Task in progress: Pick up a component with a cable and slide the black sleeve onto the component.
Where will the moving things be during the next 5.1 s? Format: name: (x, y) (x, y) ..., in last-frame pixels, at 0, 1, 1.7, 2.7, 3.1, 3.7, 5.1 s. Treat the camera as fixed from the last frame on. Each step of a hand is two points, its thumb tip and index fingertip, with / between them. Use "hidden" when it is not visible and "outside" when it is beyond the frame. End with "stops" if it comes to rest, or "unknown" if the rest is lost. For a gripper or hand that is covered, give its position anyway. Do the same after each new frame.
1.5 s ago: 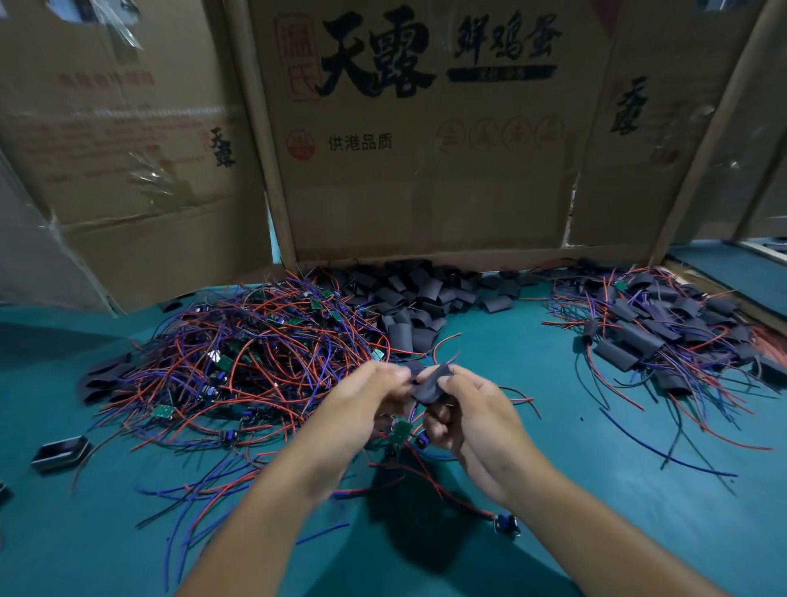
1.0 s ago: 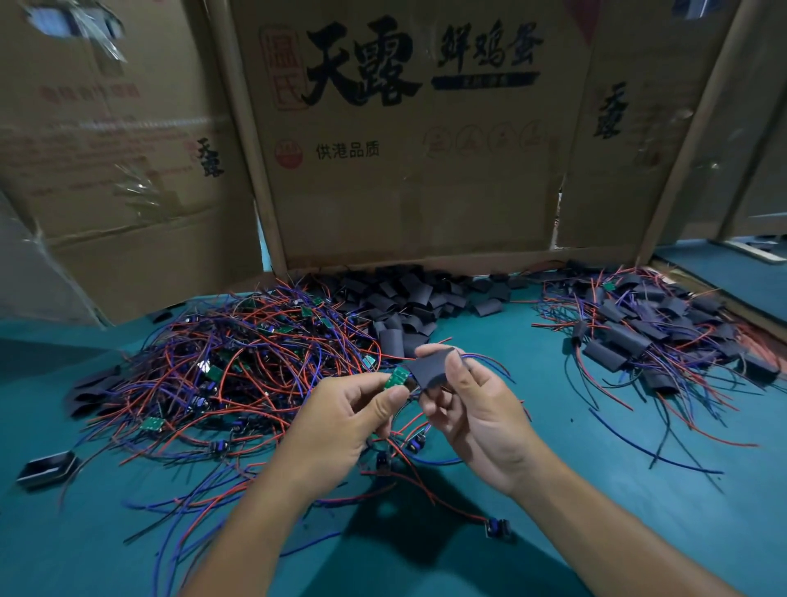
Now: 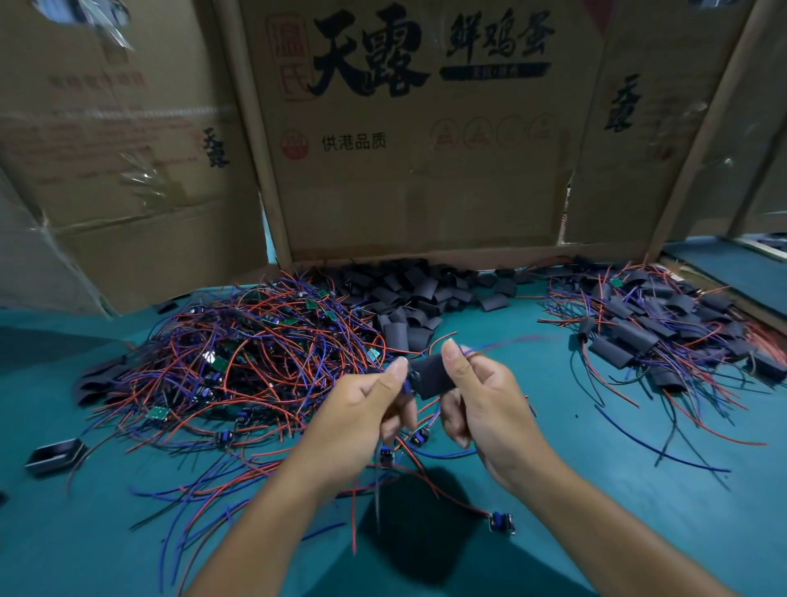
black sleeve: (432, 375) (426, 371) (437, 365) (481, 348) hidden hidden hidden
small circuit board with wires: (409, 382) (403, 376) (416, 367) (473, 351) hidden hidden hidden
black sleeve: hidden hidden hidden hidden (359, 439) hidden (430, 373)
left hand: (404, 360)/(413, 430) (395, 349)/(409, 426) (410, 379)/(412, 394) (402, 390)/(416, 402) (361, 359)/(376, 377) (306, 349)/(321, 369) (280, 320)/(273, 298)
right hand: (442, 342)/(429, 380) (424, 375)/(417, 366) (431, 377)/(420, 348) (475, 342)/(479, 351) (647, 269)/(649, 275) (347, 411)/(382, 413) (433, 364)/(430, 357)

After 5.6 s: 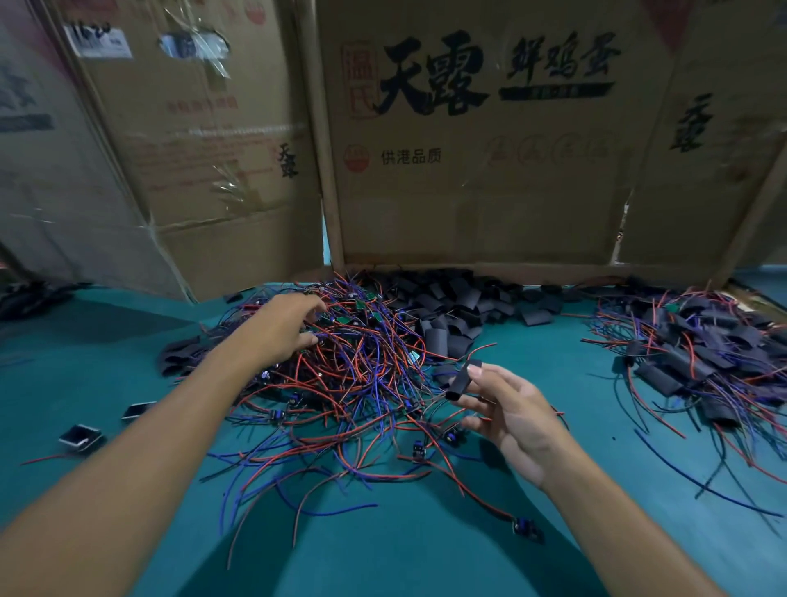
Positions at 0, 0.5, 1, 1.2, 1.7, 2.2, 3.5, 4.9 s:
black sleeve: (461, 382) (473, 373) (496, 358) (489, 361) (514, 343) (479, 362) (466, 374) (497, 376)
small circuit board with wires: hidden (334, 313) (398, 367) (401, 368) (436, 404) (452, 419) (435, 391) (446, 390)
left hand: (316, 339)/(322, 307) (368, 291)/(345, 312) (401, 343)/(421, 360) (404, 348)/(416, 360) (458, 386)/(442, 424) (475, 419)/(473, 422) (433, 390)/(440, 377) (470, 402)/(457, 388)
right hand: (468, 373)/(463, 368) (479, 365)/(471, 367) (504, 353)/(484, 349) (499, 355)/(477, 348) (525, 335)/(492, 324) (481, 358)/(458, 338) (468, 378)/(452, 356) (495, 355)/(487, 358)

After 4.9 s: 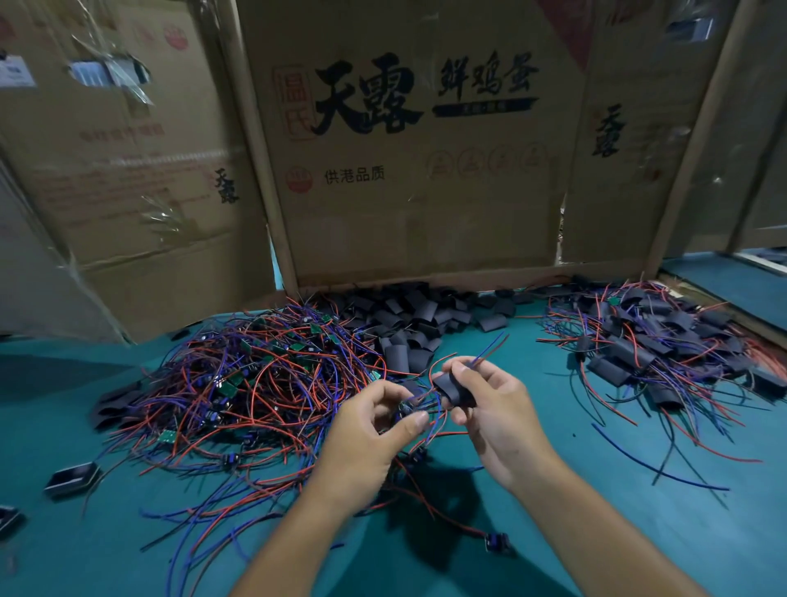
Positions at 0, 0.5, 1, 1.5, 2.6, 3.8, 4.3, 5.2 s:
black sleeve: (454, 389) (452, 392) (433, 373) (430, 379) (428, 379) (595, 304) hidden hidden
small circuit board with wires: (405, 410) (406, 393) (398, 382) (400, 386) (408, 385) (595, 304) hidden hidden
black sleeve: (397, 357) (397, 357) (397, 357) (397, 357) (397, 357) (397, 357) (404, 372) (418, 404)
left hand: (429, 419)/(416, 406) (421, 400)/(406, 397) (401, 391)/(399, 379) (406, 383)/(398, 386) (397, 382)/(407, 381) (392, 402)/(394, 433) (364, 392)/(375, 411) (427, 419)/(421, 375)
right hand: (451, 367)/(443, 371) (448, 372)/(439, 370) (425, 381)/(416, 360) (424, 382)/(417, 367) (423, 384)/(413, 373) (589, 298)/(616, 302) (388, 359)/(408, 361) (419, 399)/(424, 405)

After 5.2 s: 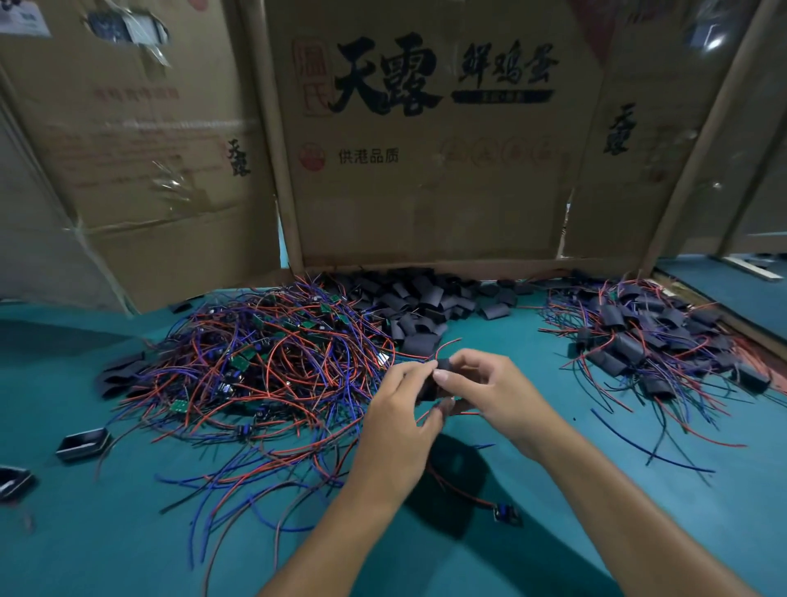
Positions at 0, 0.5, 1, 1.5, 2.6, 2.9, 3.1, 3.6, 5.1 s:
black sleeve: (433, 383) (463, 367) (496, 355) (508, 355) (489, 370) (498, 365) (513, 355) (503, 360) (520, 309)
small circuit board with wires: hidden hidden (400, 392) (389, 343) (405, 394) (401, 394) (400, 396) (416, 398) (393, 369)
left hand: (443, 398)/(438, 355) (434, 405)/(423, 365) (413, 377)/(415, 387) (386, 341)/(385, 340) (430, 364)/(433, 375) (427, 367)/(432, 398) (422, 374)/(427, 406) (443, 373)/(445, 403) (409, 341)/(422, 369)
right hand: (435, 379)/(440, 385) (472, 354)/(481, 354) (507, 338)/(505, 339) (510, 335)/(498, 333) (495, 347)/(457, 344) (502, 345)/(466, 343) (519, 333)/(484, 334) (508, 339)/(475, 338) (529, 329)/(517, 292)

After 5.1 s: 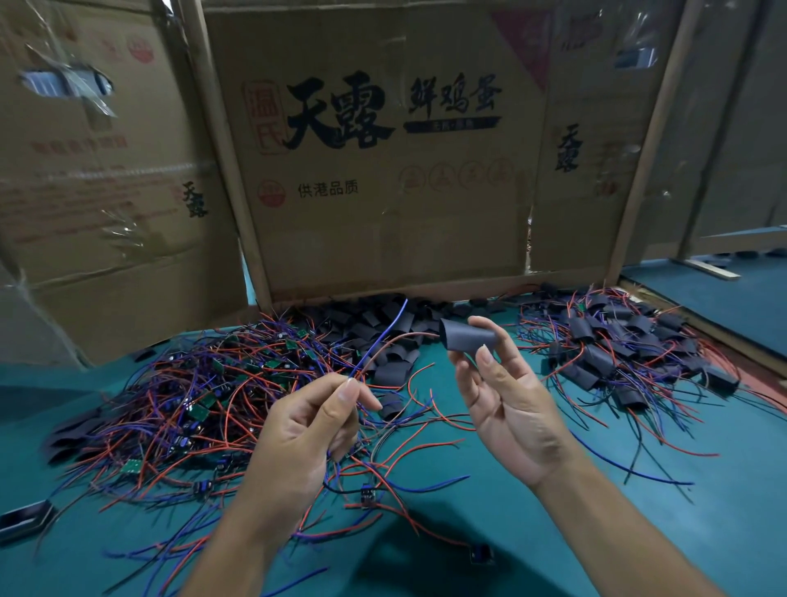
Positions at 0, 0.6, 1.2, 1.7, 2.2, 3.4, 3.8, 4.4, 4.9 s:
black sleeve: (469, 337) (467, 337) (468, 340) (459, 351) (433, 389) (429, 398) (485, 390) (506, 386) (491, 396)
small circuit board with wires: (342, 412) (356, 429) (360, 430) (362, 437) (376, 426) (389, 426) (322, 403) (405, 385) (441, 416)
left hand: (356, 381)/(374, 409) (374, 396)/(392, 431) (375, 403)/(395, 436) (375, 410)/(394, 445) (397, 416)/(395, 432) (394, 426)/(406, 426) (317, 376)/(337, 389) (416, 339)/(415, 365) (295, 332)/(303, 331)
right hand: (479, 358)/(470, 319) (476, 357)/(471, 324) (474, 356)/(469, 326) (473, 367)/(449, 339) (448, 397)/(417, 365) (434, 386)/(420, 379) (463, 372)/(480, 385) (510, 331)/(504, 378) (493, 342)/(483, 377)

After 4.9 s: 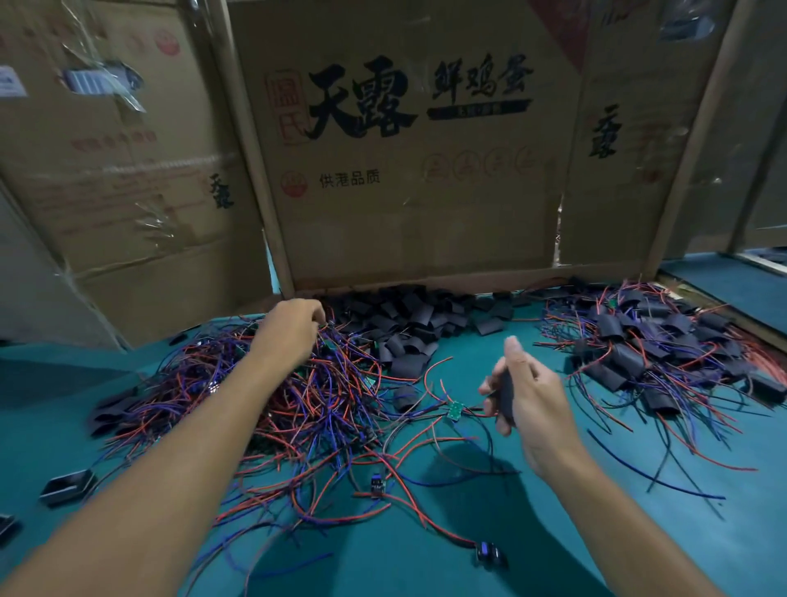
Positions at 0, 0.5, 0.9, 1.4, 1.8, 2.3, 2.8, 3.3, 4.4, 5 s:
black sleeve: (505, 394) (476, 416) (480, 410) (489, 396) (470, 398) (500, 342) (499, 339) (496, 340) (459, 393) (459, 396)
small circuit board with wires: hidden (340, 349) (337, 304) (343, 340) (363, 381) (364, 397) (373, 406) (370, 410) (441, 421) (433, 410)
left hand: (313, 322)/(321, 321) (339, 355)/(339, 348) (367, 305)/(353, 298) (345, 316)/(363, 326) (370, 338)/(393, 360) (371, 366)/(377, 397) (385, 378)/(386, 410) (383, 384)/(379, 418) (438, 432)/(434, 431) (431, 408)/(436, 422)
right hand: (509, 339)/(498, 375) (460, 368)/(453, 399) (464, 362)/(457, 392) (481, 361)/(460, 374) (459, 367)/(432, 366) (504, 348)/(494, 326) (500, 345)/(501, 316) (495, 349)/(495, 317) (459, 370)/(446, 376) (470, 373)/(461, 381)

